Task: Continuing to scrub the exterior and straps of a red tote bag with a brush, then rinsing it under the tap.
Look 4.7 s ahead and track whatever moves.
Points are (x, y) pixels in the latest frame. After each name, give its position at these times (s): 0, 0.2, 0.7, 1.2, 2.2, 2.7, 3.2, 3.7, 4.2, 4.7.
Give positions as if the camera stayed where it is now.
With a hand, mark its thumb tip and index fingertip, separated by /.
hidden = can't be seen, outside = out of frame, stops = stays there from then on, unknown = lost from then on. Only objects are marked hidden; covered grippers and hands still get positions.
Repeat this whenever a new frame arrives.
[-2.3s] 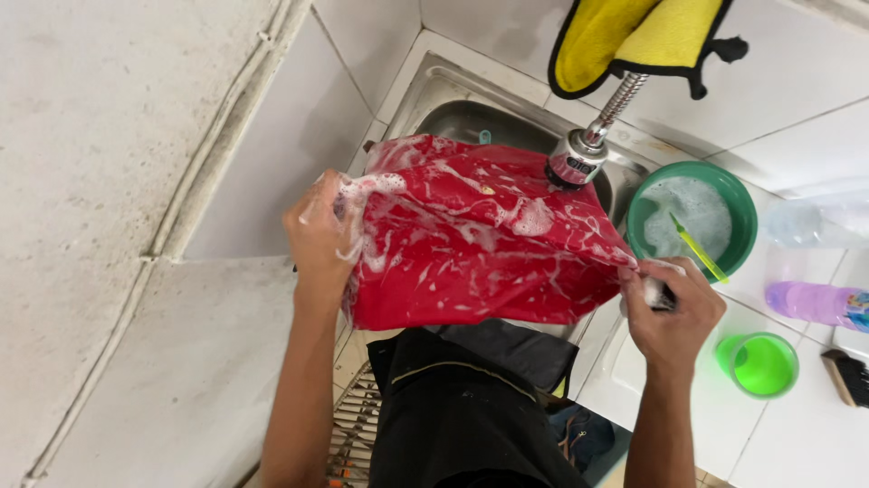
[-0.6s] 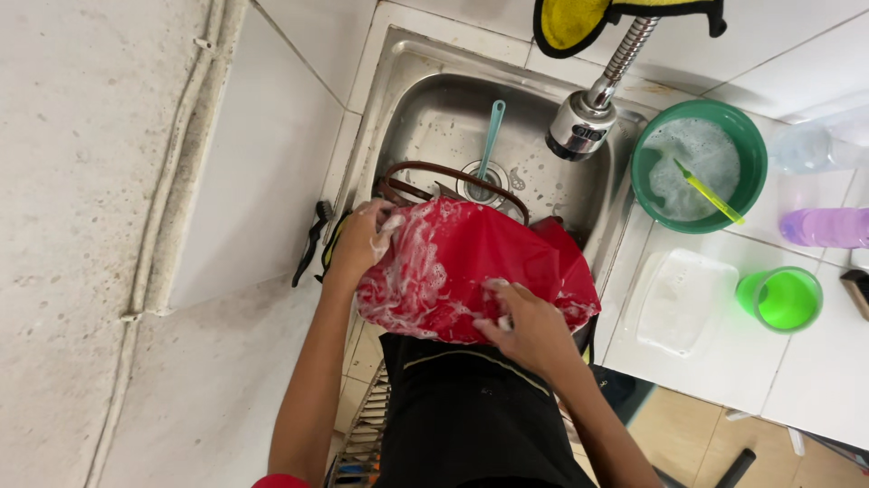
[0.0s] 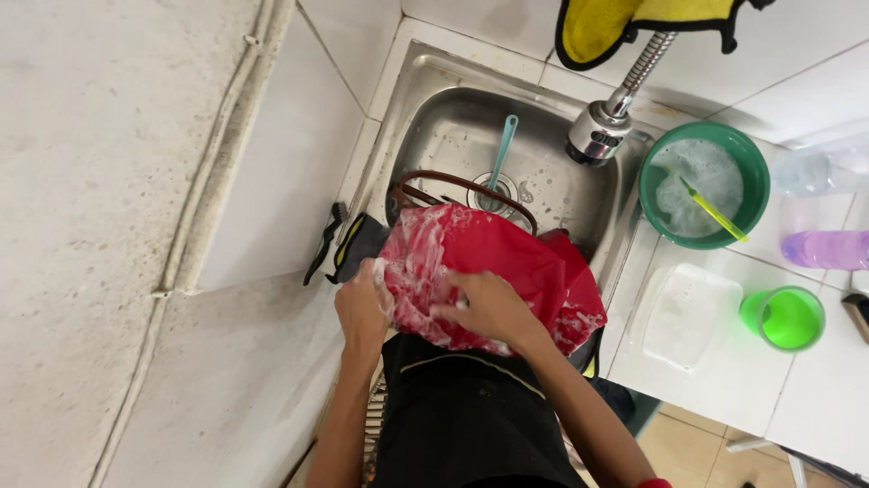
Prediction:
red tote bag with brown straps: (486, 278) (475, 281) (468, 254) (470, 258) (486, 268) (478, 271) stops
small black scrub brush: hidden hidden hidden hidden hidden (677, 319) (655, 289) (465, 281) (398, 281) (383, 300)
left hand: (375, 281)/(377, 287) (361, 282)/(364, 275) (372, 225)/(370, 203) (384, 271)/(386, 282) (384, 281)/(375, 248) (415, 334)/(413, 317) (422, 280)/(416, 249) (432, 264)/(435, 232) (370, 282)/(353, 278) (375, 292)/(375, 289)
right hand: (434, 326)/(446, 312) (412, 302)/(426, 261) (464, 316)/(497, 288) (528, 331)/(534, 332) (547, 358)/(546, 356) (673, 330)/(694, 305) (661, 282)/(682, 259) (460, 288)/(463, 270) (388, 288)/(383, 278) (367, 312)/(381, 287)

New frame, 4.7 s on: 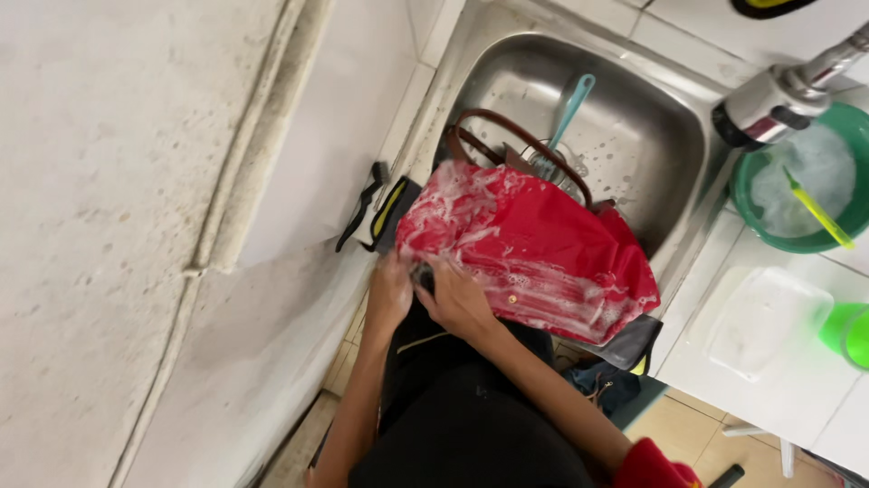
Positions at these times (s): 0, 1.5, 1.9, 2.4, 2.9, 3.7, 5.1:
small black scrub brush: (424, 277) (505, 306) (605, 305) (564, 289) (472, 251) (398, 198) (628, 310)
left hand: (414, 267)/(412, 262) (421, 251)/(427, 255) (428, 258)/(422, 258) (413, 258)/(424, 259) (404, 244)/(424, 264) (418, 273)/(408, 251) (524, 339)/(553, 286)
right hand: (406, 289)/(422, 262) (491, 320)/(495, 303) (586, 306)/(616, 299) (547, 291)/(565, 283) (454, 261)/(471, 252) (380, 214)/(394, 188) (608, 314)/(637, 301)

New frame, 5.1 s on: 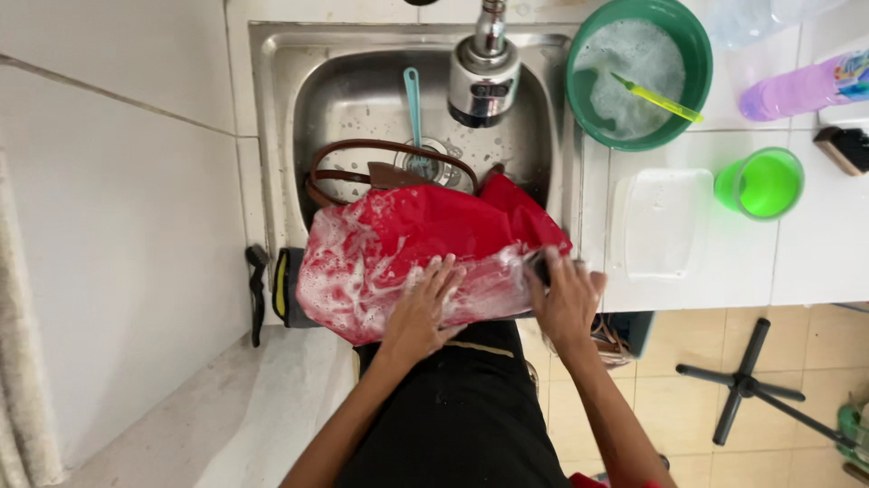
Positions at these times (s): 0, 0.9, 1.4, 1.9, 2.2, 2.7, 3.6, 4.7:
small black scrub brush: (540, 266) (657, 222) (513, 279) (493, 281) (489, 291) (532, 244) (506, 204) (525, 295)
left hand: (465, 335)/(466, 275) (538, 372)/(543, 296) (479, 293)/(470, 255) (469, 287)/(475, 255) (470, 289)/(475, 256) (474, 294)/(475, 261) (485, 319)/(472, 266) (482, 304)/(469, 263)
right hand: (525, 278)/(545, 254) (639, 236)/(669, 213) (504, 299)/(511, 267) (484, 294)/(493, 264) (477, 310)/(479, 277) (521, 255)/(535, 231) (495, 223)/(507, 195) (511, 308)/(522, 281)

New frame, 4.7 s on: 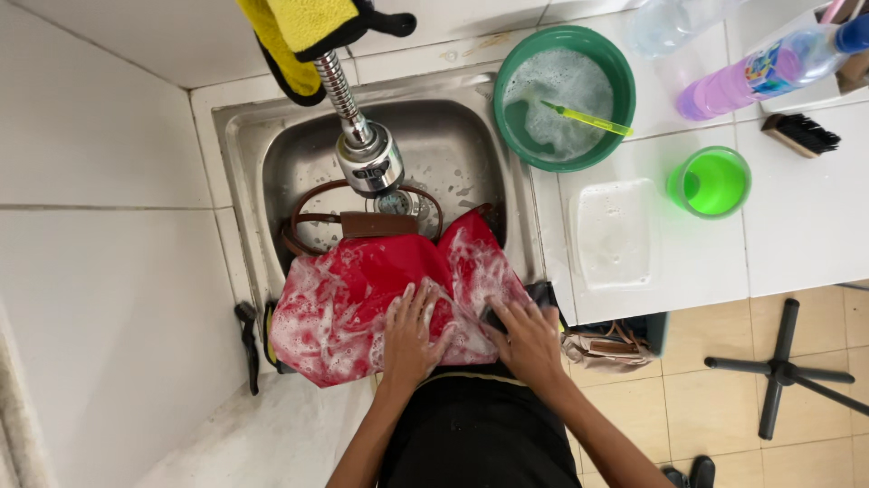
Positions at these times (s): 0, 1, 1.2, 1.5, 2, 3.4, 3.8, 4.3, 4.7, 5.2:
red tote bag with brown straps: (401, 301) (393, 297) (378, 294) (356, 235) (361, 215) (372, 200) stops
small black scrub brush: (494, 321) (527, 189) (518, 178) (469, 112) (408, 249) (567, 193) (625, 219) (312, 200) (407, 174) (435, 173)
left hand: (457, 334)/(438, 297) (248, 319)/(257, 324) (222, 334)/(236, 329) (252, 283)/(219, 268) (243, 187)/(268, 190) (277, 250)/(260, 240) (427, 263)/(423, 237) (364, 258)/(337, 221) (384, 254)/(338, 206) (357, 254)/(336, 208)
right hand: (482, 335)/(490, 308) (508, 205)/(531, 187) (496, 184)/(521, 174) (448, 121)/(469, 104) (411, 275)/(407, 232) (545, 197)/(566, 194) (610, 241)/(640, 231) (297, 207)/(313, 192) (394, 193)/(418, 157) (417, 162)/(453, 139)

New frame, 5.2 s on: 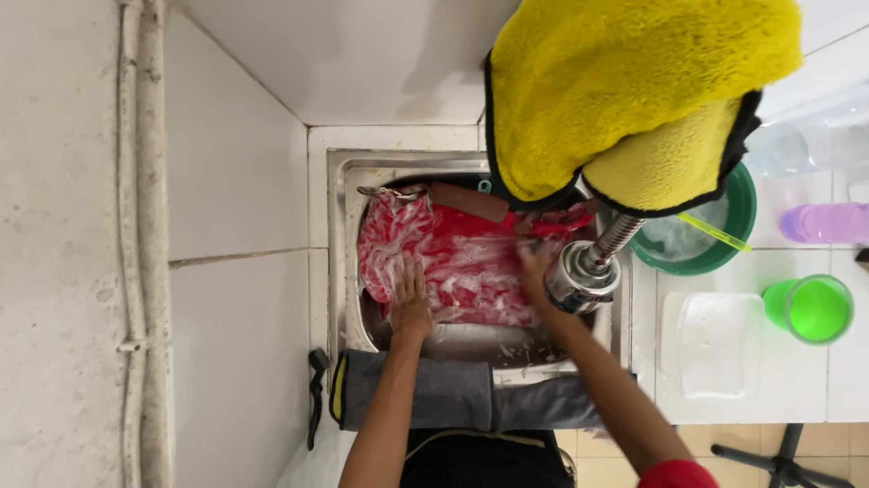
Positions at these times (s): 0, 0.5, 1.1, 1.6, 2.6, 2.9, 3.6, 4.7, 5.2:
small black scrub brush: (535, 251) (552, 244) (548, 245) (546, 247) hidden hidden hidden hidden hidden
left hand: (431, 313)/(420, 264) (422, 296)/(416, 257) (430, 296)/(422, 257) (428, 305)/(422, 257) (437, 310)/(423, 259) (437, 311)/(424, 260) (437, 308)/(423, 257) (443, 299)/(427, 256) (474, 311)/(444, 265)
right hand: (521, 238)/(558, 220) (545, 231)/(565, 220) (510, 258)/(512, 228) (527, 254)/(543, 234) (521, 286)/(520, 263) (529, 289)/(518, 263) (523, 283)/(524, 273) (522, 266)/(564, 246) (548, 246)/(575, 228)

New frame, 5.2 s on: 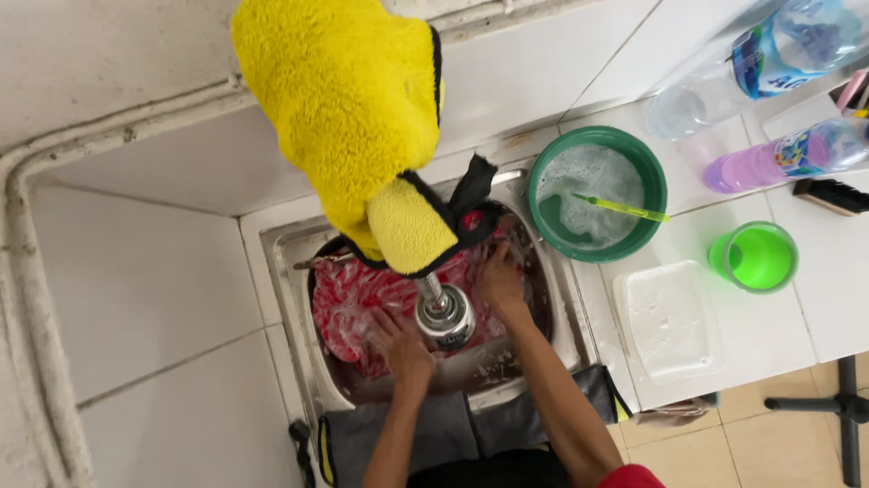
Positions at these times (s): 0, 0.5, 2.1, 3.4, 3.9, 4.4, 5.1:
red tote bag with brown straps: (401, 301) (398, 327) (405, 311) (408, 304) (409, 304) (407, 312) (416, 306)
left hand: (437, 348)/(392, 314) (466, 342)/(448, 308) (456, 294)/(469, 295) (468, 338)/(450, 309) (464, 351)/(437, 295) (450, 354)/(437, 301) (451, 359)/(445, 316)
right hand: (486, 268)/(508, 243) (481, 272)/(484, 253) (496, 295)/(488, 311) (452, 273)/(472, 235) (464, 276)/(463, 275) (481, 318)/(484, 304) (476, 387)/(469, 355)

